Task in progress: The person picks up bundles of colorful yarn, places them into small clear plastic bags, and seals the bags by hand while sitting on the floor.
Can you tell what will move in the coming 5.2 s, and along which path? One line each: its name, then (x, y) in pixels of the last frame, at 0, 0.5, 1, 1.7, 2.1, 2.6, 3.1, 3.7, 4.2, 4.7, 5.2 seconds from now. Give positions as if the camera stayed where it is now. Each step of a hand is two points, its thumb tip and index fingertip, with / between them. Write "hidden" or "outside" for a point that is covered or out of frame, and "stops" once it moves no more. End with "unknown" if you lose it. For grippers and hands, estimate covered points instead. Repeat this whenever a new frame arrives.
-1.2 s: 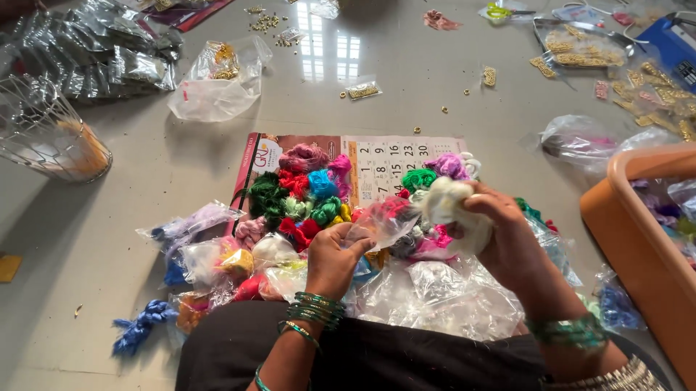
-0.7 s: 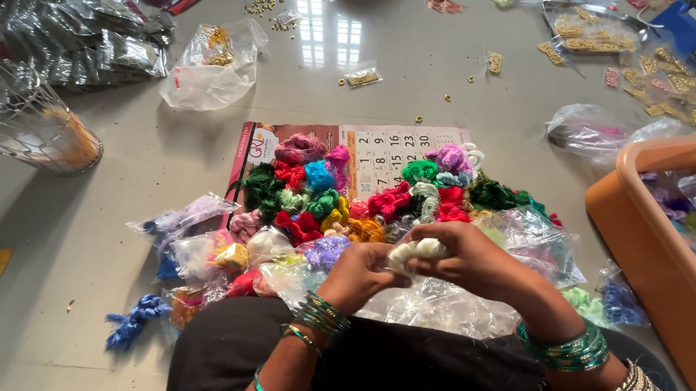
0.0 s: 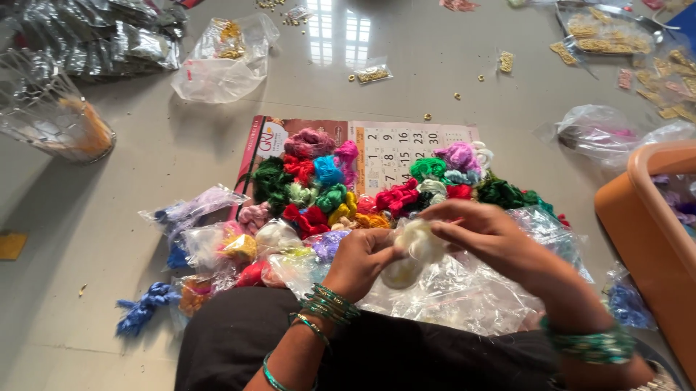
cream yarn bundle: (411, 250) (406, 267) (411, 264) (396, 251) (272, 233) (264, 231) stops
small clear plastic bag: (407, 257) (403, 269) (410, 263) (397, 252) (270, 235) (262, 233) stops
white yarn in clear bag: (439, 273) (439, 273) (439, 273) (439, 273) (439, 273) (439, 273) (430, 248) (289, 227) (296, 229) (290, 236) (290, 236)
small clear plastic bag: hidden hidden hidden hidden hidden hidden hidden hidden (406, 271) (406, 249) (386, 260)
left hand: (404, 253)/(408, 246) (404, 241)/(415, 237) (414, 241)/(426, 235) (397, 244)/(397, 232) (266, 245)/(255, 240) (259, 235)/(220, 233) (394, 264)/(390, 234) (285, 226)/(277, 228) (283, 225)/(248, 210) (369, 226)/(361, 216) (371, 223)/(392, 235)
right hand: (434, 232)/(419, 225) (401, 290)/(390, 266) (399, 288)/(399, 273) (407, 260)/(395, 241) (495, 192)/(482, 186) (455, 284)/(441, 262) (449, 242)/(435, 237) (447, 222)/(439, 216) (421, 282)/(419, 267) (429, 246)/(429, 247) (391, 258)/(385, 247)

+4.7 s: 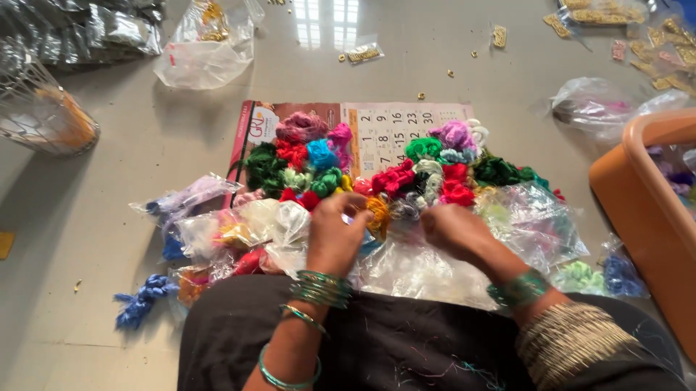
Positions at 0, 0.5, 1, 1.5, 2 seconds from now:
small clear plastic bag: (407, 235) (387, 246) (391, 245) (399, 226) (394, 236)
left hand: (370, 212)/(361, 202) (372, 210)/(393, 221) (369, 211)/(387, 214) (390, 203)/(403, 208) (382, 207)/(397, 209)
right hand: (430, 231)/(430, 232) (393, 244)/(387, 233) (384, 246)/(380, 225) (393, 223)/(389, 227) (383, 235)/(390, 227)

